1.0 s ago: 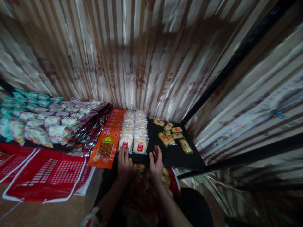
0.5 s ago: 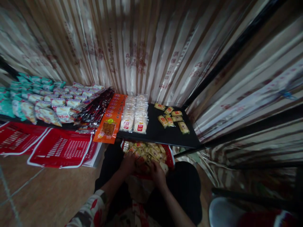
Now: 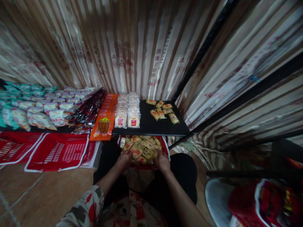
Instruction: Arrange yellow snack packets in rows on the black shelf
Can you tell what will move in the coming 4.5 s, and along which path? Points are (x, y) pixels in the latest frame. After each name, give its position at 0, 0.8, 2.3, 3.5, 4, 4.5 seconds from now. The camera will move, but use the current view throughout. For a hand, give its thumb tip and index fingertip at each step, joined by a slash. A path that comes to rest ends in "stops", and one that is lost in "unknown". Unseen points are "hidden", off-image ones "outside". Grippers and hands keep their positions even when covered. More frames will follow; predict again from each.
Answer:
round white rice cracker packet with red label: hidden (141, 152) (120, 123) (122, 121) stops
left hand: (130, 157)/(133, 155) (134, 150)/(133, 146) (122, 127)/(117, 120) (122, 128)/(120, 120) stops
right hand: (156, 158)/(156, 153) (147, 148)/(144, 146) (126, 120)/(123, 113) (115, 103)/(118, 101) (117, 98)/(120, 95) (118, 94)/(120, 91)

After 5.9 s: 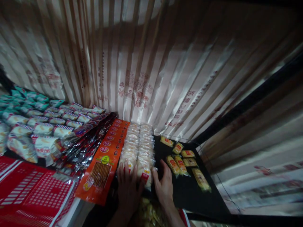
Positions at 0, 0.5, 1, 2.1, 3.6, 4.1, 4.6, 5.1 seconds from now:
round white rice cracker packet with red label: (127, 169) (125, 172) (125, 181) (126, 173) (127, 171) (126, 172) stops
round white rice cracker packet with red label: (145, 177) (145, 177) (144, 171) stops
left hand: (140, 181)/(137, 166) (127, 188)/(126, 175) (119, 184)/(119, 171) (125, 190)/(128, 176) (126, 187)/(128, 172) (127, 196)/(131, 186) (120, 218)/(128, 216) (111, 223)/(119, 222)
right hand: (154, 169)/(160, 161) (151, 180)/(154, 180) (130, 185)/(133, 186) (125, 146)/(126, 141) (138, 129)/(138, 125) outside/(169, 216) outside/(134, 226) outside

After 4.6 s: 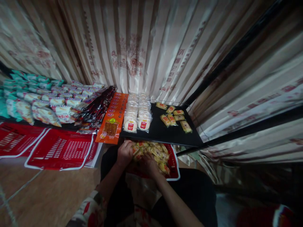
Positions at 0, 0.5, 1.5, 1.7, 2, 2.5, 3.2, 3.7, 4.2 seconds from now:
left hand: (130, 147)/(135, 146) (124, 149)/(130, 148) (126, 141)/(130, 138) (120, 132)/(121, 126) (121, 126)/(121, 121) (122, 111)/(123, 113) (130, 93)/(132, 93) (131, 94)/(131, 94) (132, 95)/(132, 95)
right hand: (142, 162)/(140, 156) (152, 166)/(148, 162) (153, 137)/(151, 133) (149, 138)/(146, 135) (147, 135)/(143, 132) (154, 111)/(152, 109) (140, 91)/(139, 93) (139, 93)/(138, 94) (138, 93)/(138, 94)

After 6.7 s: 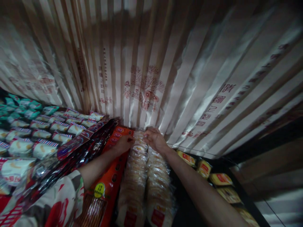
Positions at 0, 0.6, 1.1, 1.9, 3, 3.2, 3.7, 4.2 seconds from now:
left hand: (134, 142)/(135, 143) (132, 145)/(132, 148) (132, 145)/(133, 147) (132, 152)/(132, 152) (128, 158)/(127, 159) (129, 165)/(129, 163) (127, 161)/(125, 162) (128, 166)/(130, 166)
right hand: (144, 140)/(144, 138) (144, 143)/(144, 145) (143, 150)/(144, 151) (142, 155)/(143, 155) (143, 160)/(143, 164) (143, 160)/(142, 163) (141, 165)/(141, 167) (139, 172)/(140, 170)

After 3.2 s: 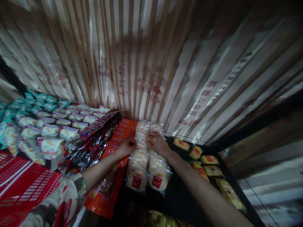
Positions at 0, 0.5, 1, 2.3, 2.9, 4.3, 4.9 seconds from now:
left hand: (136, 146)/(136, 145) (134, 143)/(133, 144) (135, 147)/(137, 147) (131, 157)/(131, 159) (132, 163)/(130, 163) (152, 123)/(153, 124) (152, 122)/(154, 122)
right hand: (147, 142)/(147, 145) (146, 146)/(146, 148) (144, 150)/(145, 149) (145, 157)/(146, 155) (144, 161)/(145, 161) (164, 125)/(162, 125) (163, 129)/(162, 129)

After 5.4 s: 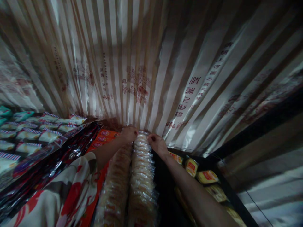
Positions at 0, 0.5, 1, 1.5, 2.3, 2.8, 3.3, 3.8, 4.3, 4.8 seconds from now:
left hand: (136, 134)/(139, 135) (136, 132)/(138, 133) (136, 135)/(136, 136) (136, 136)/(137, 137) (136, 139)/(136, 140) (135, 139)/(135, 140) (135, 139)/(136, 139) (136, 143)/(135, 143) stops
right hand: (149, 137)/(148, 139) (148, 139)/(148, 141) (149, 139)/(150, 141) (147, 144)/(147, 145) (148, 142)/(149, 142) (146, 151)/(145, 152) (147, 147)/(145, 147) (149, 145)/(147, 145) (147, 153)/(147, 156) (147, 149)/(146, 152)

